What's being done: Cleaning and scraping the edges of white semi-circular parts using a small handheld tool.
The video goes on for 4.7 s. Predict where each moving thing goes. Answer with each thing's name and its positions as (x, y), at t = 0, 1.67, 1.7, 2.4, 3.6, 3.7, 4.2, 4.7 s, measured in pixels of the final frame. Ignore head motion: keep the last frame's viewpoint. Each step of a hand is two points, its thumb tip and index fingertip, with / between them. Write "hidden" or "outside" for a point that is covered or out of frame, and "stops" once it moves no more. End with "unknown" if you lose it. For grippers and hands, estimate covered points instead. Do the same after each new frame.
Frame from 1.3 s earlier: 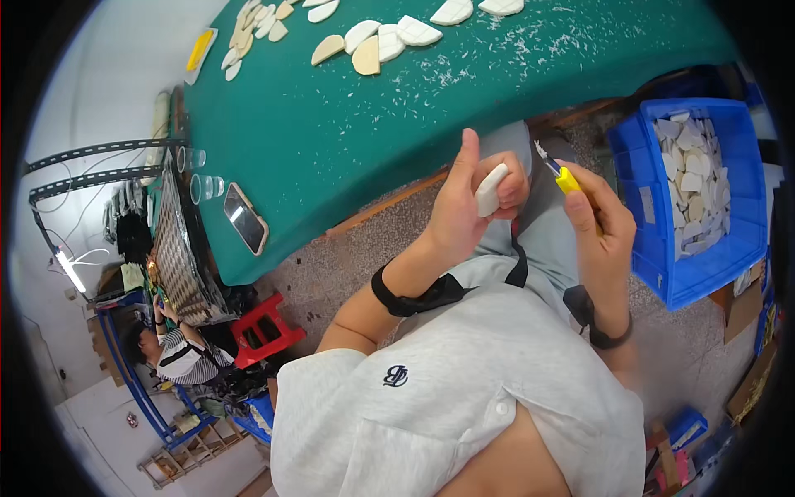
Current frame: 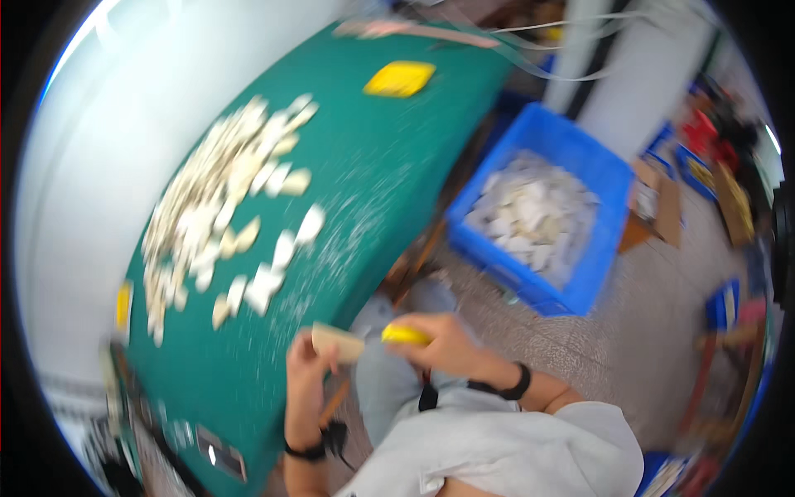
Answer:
yellow utility knife: (400, 334) (383, 355) stops
cream semicircular piece: (337, 343) (350, 359) (349, 359) (354, 367) stops
left hand: (335, 344)/(327, 337) (362, 359)/(358, 348) (364, 359)/(359, 348) (365, 356)/(365, 363) (368, 354)/(362, 357) (368, 355)/(362, 358) (367, 355)/(361, 358) (371, 355)/(364, 364)
right hand: (392, 350)/(394, 331) (391, 363)/(377, 343) (391, 364)/(375, 344) (393, 365)/(378, 347) stops

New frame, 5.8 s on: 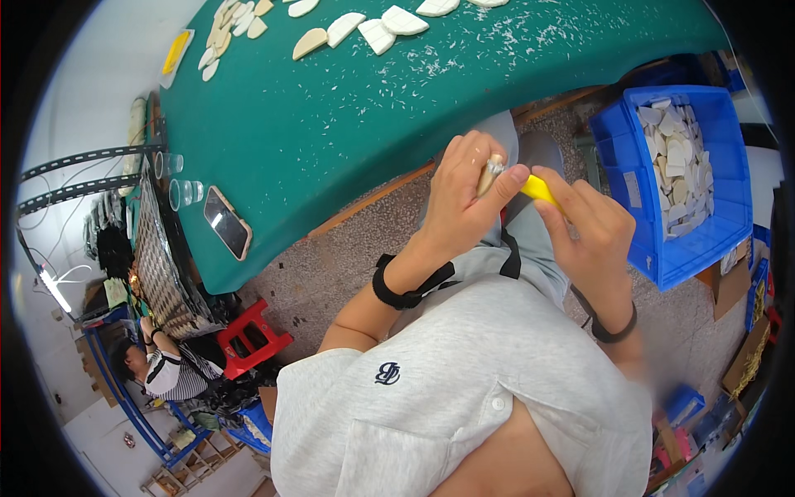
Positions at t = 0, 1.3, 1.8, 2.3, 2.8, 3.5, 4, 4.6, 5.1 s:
yellow utility knife: (533, 186) (531, 180) (523, 225) (519, 202) (697, 205) (625, 185) (602, 178) (584, 145) (546, 172)
cream semicircular piece: (489, 174) (464, 168) (463, 212) hidden hidden hidden hidden hidden hidden
beige semicircular piece: (309, 42) (309, 42) (309, 42) (309, 42) (309, 42) (309, 42) (402, 48) (536, 170) (508, 146)
left hand: (525, 172)/(498, 170) (466, 139)/(468, 164) (470, 181)/(475, 197) (491, 153)/(516, 169) (367, 65)/(385, 59) (307, 42)/(291, 34) (399, 42)/(384, 41) (546, 192)/(556, 143) (526, 158)/(524, 149)
right hand: (541, 204)/(541, 174) (534, 198)/(531, 172) (520, 245)/(522, 216) (509, 229)/(513, 194) (684, 204)/(691, 194) (616, 186)/(623, 174) (586, 183)/(593, 170) (563, 154)/(560, 150) (551, 186)/(556, 155)

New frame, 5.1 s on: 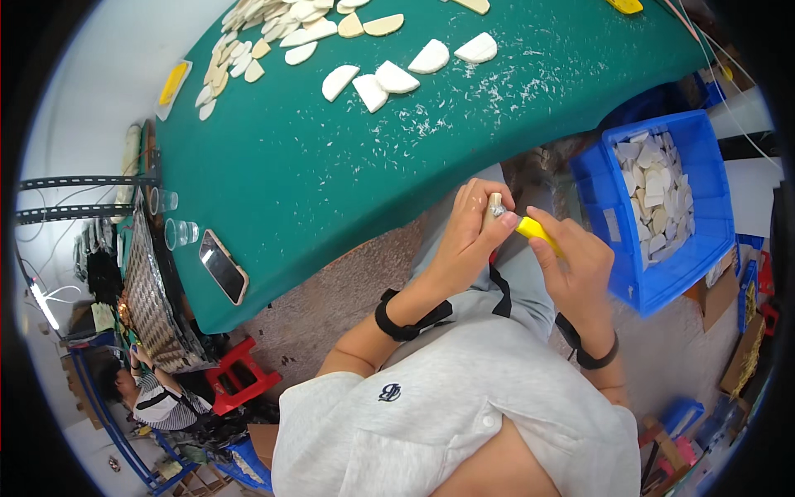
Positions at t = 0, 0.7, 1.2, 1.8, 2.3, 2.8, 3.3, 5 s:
yellow utility knife: (528, 227) (529, 225) (525, 227) (522, 228) (521, 230) (526, 220) (520, 230) (641, 227)
beige semicircular piece: (493, 207) (488, 213) (487, 217) (483, 216) (482, 215) (480, 218) (481, 218) hidden
left hand: (509, 217)/(507, 207) (514, 214)/(498, 210) (511, 215)/(494, 211) (508, 212)/(493, 218) (510, 211)/(491, 215) (511, 212)/(489, 223) (507, 212)/(489, 226) (406, 81)/(371, 76)
right hand: (532, 240)/(537, 211) (533, 237)/(538, 208) (532, 243)/(533, 217) (528, 243)/(531, 218) (527, 244)/(530, 216) (529, 236)/(534, 210) (524, 246)/(527, 221) (627, 223)/(645, 207)

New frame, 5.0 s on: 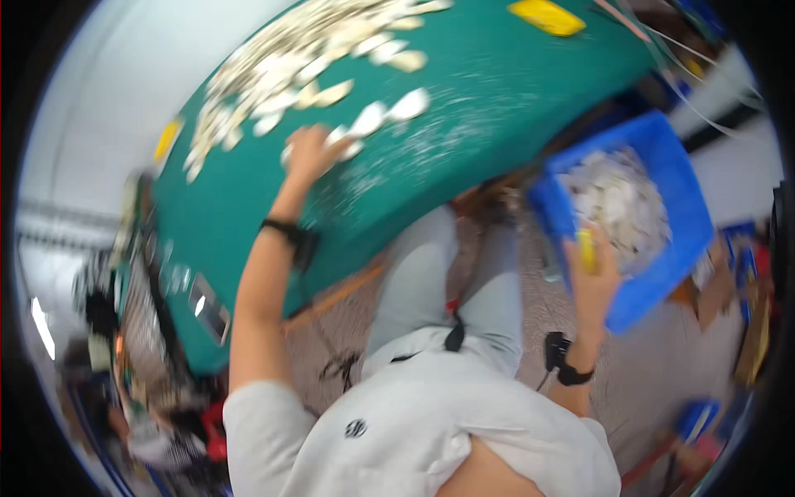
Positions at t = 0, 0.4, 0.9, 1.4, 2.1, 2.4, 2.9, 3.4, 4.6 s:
yellow utility knife: (586, 246) (534, 250) (501, 253) (472, 249) (459, 271) (454, 272) (450, 276) (447, 269) (451, 277)
white semicircular piece: (338, 138) (327, 184) (412, 268) (410, 264) (409, 263) (407, 262) (403, 267) stops
left hand: (355, 145)/(327, 143) (316, 163)/(326, 164) (410, 238)/(419, 250) (405, 233)/(415, 243) (444, 260)/(431, 255) (438, 260)/(428, 259) (437, 263)/(426, 262) (434, 260)/(421, 266) (438, 265)/(422, 266)
right hand: (570, 245)/(588, 225) (521, 257)/(536, 234) (490, 262)/(498, 239) (471, 262)/(478, 241) (459, 283)/(461, 257) (458, 285)/(458, 259) (454, 285)/(456, 259) (450, 285)/(451, 257) (452, 292)/(453, 264)

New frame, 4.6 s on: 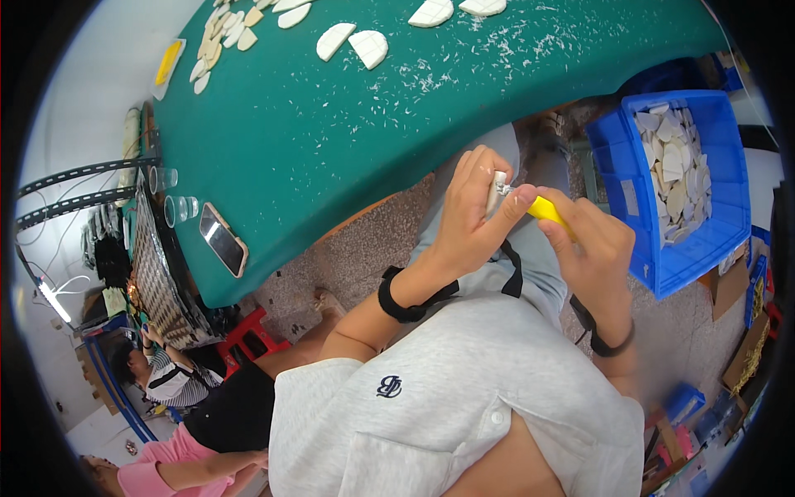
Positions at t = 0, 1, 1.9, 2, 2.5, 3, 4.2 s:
yellow utility knife: (542, 207) (548, 212) (568, 186) (569, 184) (575, 218) (680, 209) (564, 180)
white semicircular piece: (496, 191) (503, 192) (509, 185) (510, 182) (554, 219) hidden hidden
white semicircular piece: (369, 48) (369, 48) (369, 48) (369, 48) (369, 48) (373, 40) (484, 198)
left hand: (533, 192)/(505, 188) (542, 198)/(511, 189) (529, 183)/(512, 194) (526, 183)/(513, 195) (562, 198)/(554, 215) (390, 49)/(345, 47) (527, 188)/(541, 165)
right hand: (540, 226)/(547, 192) (545, 227)/(551, 200) (556, 204)/(566, 175) (559, 200)/(570, 170) (552, 226)/(558, 206) (669, 206)/(681, 195) (542, 181)/(541, 165)

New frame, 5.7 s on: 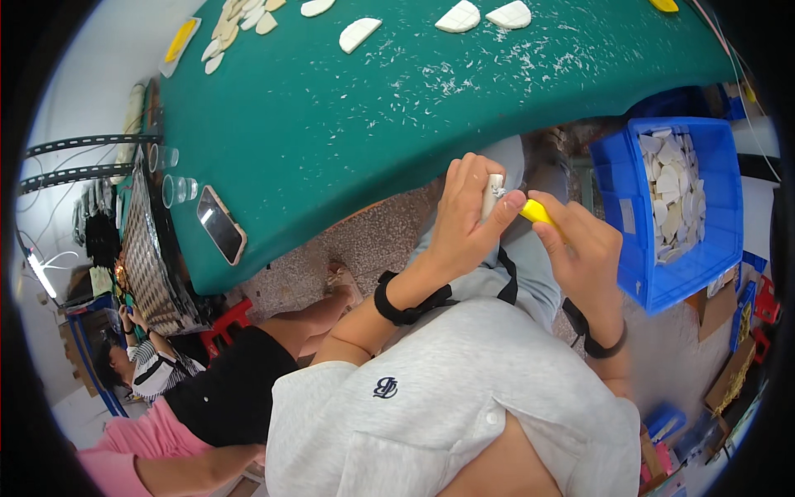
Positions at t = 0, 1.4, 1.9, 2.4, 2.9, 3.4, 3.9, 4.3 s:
yellow utility knife: (534, 211) (534, 213) (534, 212) (535, 215) (567, 192) (563, 237) (688, 231) (635, 216)
white semicircular piece: (492, 195) (492, 196) (495, 202) (497, 195) (499, 189) (543, 231) hidden hidden
white semicircular piece: (359, 34) (359, 34) (359, 34) (359, 34) (359, 34) (359, 34) (365, 29) (433, 74)
left hand: (522, 197)/(501, 185) (526, 199)/(500, 191) (528, 203)/(501, 197) (530, 198)/(502, 190) (516, 193)/(499, 202) (554, 194)/(551, 211) (371, 39)/(348, 24) (435, 72)/(423, 62)
right hand: (536, 226)/(539, 196) (537, 229)/(540, 199) (538, 229)/(541, 199) (538, 232)/(541, 202) (563, 205)/(569, 179) (537, 239)/(547, 216) (680, 222)/(698, 211) (617, 209)/(631, 190)

